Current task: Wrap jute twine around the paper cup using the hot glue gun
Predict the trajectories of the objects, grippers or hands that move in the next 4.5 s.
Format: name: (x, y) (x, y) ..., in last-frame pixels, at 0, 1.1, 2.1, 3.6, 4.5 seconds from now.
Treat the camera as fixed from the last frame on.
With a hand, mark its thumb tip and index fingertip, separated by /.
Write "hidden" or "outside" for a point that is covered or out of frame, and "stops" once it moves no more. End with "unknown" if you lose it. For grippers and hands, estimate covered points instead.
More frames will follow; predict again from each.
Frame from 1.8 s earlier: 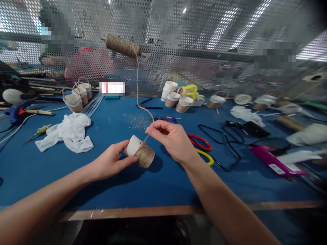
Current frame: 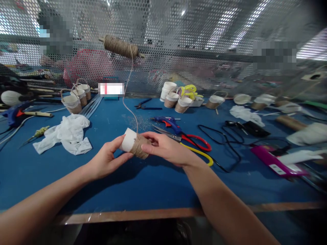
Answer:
blue hot glue gun: (170, 124) (170, 124) (168, 118) (166, 137) (165, 141)
left hand: (132, 155)/(136, 142) (134, 151)/(134, 143) (134, 154)/(135, 149) stops
right hand: (140, 145)/(135, 139) (133, 157)/(132, 137) (170, 121)/(171, 117) (159, 151)/(171, 159) (158, 154)/(171, 164)

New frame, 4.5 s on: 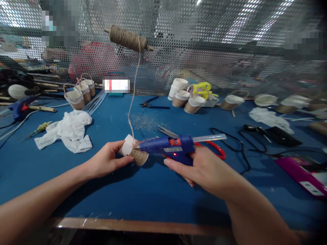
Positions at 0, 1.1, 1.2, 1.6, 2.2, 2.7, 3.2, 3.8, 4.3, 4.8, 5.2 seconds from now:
blue hot glue gun: (172, 147) (173, 141) (172, 140) (174, 140) (172, 144) (173, 140) (172, 138) (172, 143) (169, 136) (174, 139) (170, 139)
left hand: (135, 158)/(138, 152) (135, 159)/(138, 153) (135, 160)/(138, 153) (133, 160)/(137, 152) (135, 159)/(138, 148) (134, 159)/(138, 149) (135, 159)/(137, 149) (134, 158)/(138, 148) (134, 159)/(137, 152) (134, 159)/(137, 148) (134, 158)/(137, 145)
right hand: (163, 161)/(177, 173) (164, 154)/(188, 174) (163, 153)/(189, 173) (165, 153)/(191, 174) (163, 157)/(184, 175) (165, 152)/(188, 172) (165, 151)/(182, 170) (164, 157)/(187, 176) (162, 149)/(172, 162) (164, 151)/(186, 173) (165, 155)/(166, 159)

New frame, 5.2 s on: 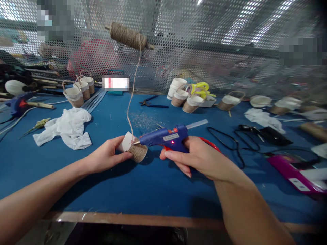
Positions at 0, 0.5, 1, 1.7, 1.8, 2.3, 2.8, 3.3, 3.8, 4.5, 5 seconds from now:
twine-wrapped paper cup: (134, 148) (130, 141) (131, 143) (138, 152) (139, 153) (141, 153) (141, 154) (141, 151) (134, 151) (136, 151) (133, 154)
blue hot glue gun: (169, 137) (176, 119) (174, 119) (177, 124) stops
jute twine strand: (131, 98) (131, 98) (131, 98) (138, 99) (141, 97) (141, 98) (142, 96) (141, 94) (138, 95) (139, 95) (135, 97)
left hand: (133, 154)/(136, 143) (131, 147)/(130, 141) (132, 149)/(132, 143) (137, 159)/(135, 155) (137, 160)/(135, 156) (137, 164)/(134, 160) (136, 166)/(137, 158) (139, 165)/(136, 155) (138, 159)/(135, 152) (137, 161)/(136, 155) (135, 152)/(135, 149)
right hand: (163, 151)/(164, 156) (171, 122)/(170, 125) (174, 120)/(176, 118) (141, 135)/(143, 136) (143, 135)/(145, 136) (142, 136)/(145, 139) (141, 137)/(143, 141) (143, 133)/(145, 141) (138, 141)/(140, 143) (138, 138)/(139, 141) (134, 144)/(135, 146)

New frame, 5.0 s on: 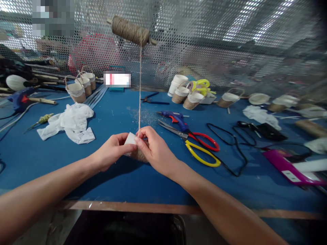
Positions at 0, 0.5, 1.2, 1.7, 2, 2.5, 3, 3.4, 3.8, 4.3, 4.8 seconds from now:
twine-wrapped paper cup: (137, 148) (141, 150) (147, 169) (150, 183) (145, 154) (144, 152) (142, 150) (140, 144) (139, 141) (139, 137) (137, 136)
blue hot glue gun: (178, 120) (178, 120) (178, 120) (178, 120) (178, 120) (178, 120) (176, 110) (183, 120) (179, 133) (190, 117) (175, 120)
jute twine strand: (140, 92) (140, 93) (141, 99) (125, 107) (131, 97) stops
left hand: (139, 146)/(138, 144) (141, 153)/(142, 147) (145, 173)/(149, 165) (147, 185)/(150, 175) (144, 157)/(147, 151) (143, 157)/(146, 150) (142, 154)/(144, 148) (138, 150)/(138, 148) (137, 147)/(138, 146) (142, 141)/(140, 138) (140, 138)/(140, 136)
right hand: (138, 138)/(139, 140) (138, 104)/(136, 112) (140, 136)/(138, 140) (141, 142)/(130, 136) (152, 126)/(149, 134) (168, 119)/(167, 117) (176, 119)/(179, 113) (173, 133)/(172, 136) (169, 145)/(177, 155) (175, 130)/(173, 135) (165, 131)/(164, 134)

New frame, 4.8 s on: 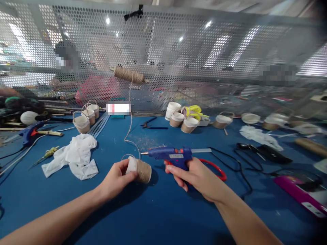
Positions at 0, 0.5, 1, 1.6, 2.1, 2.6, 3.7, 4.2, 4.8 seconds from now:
blue hot glue gun: (173, 156) (173, 163) (172, 170) (173, 173) (171, 170) (171, 172) (171, 174) (172, 175) (172, 177)
left hand: (142, 172)/(141, 168) (140, 178)/(140, 174) (139, 178)/(140, 177) (139, 176)/(140, 172) (141, 176)/(142, 170) (140, 177)/(141, 172) stops
right hand: (165, 165)/(165, 167) (165, 174)/(172, 179) (165, 183)/(180, 196) (166, 183)/(175, 192) (166, 179)/(182, 196) (167, 179)/(183, 198) (173, 180)/(166, 185) (171, 183)/(168, 187) (169, 187)/(167, 192)

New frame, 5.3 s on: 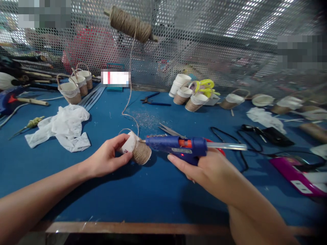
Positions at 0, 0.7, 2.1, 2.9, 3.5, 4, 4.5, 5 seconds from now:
blue hot glue gun: (180, 147) (180, 143) (179, 151) (177, 152) (177, 150) (178, 141) stops
right hand: (170, 152)/(169, 161) (169, 153)/(187, 172) (170, 160)/(170, 165) (169, 160)/(165, 163) (168, 158)/(161, 162) (167, 149)/(188, 171) stops

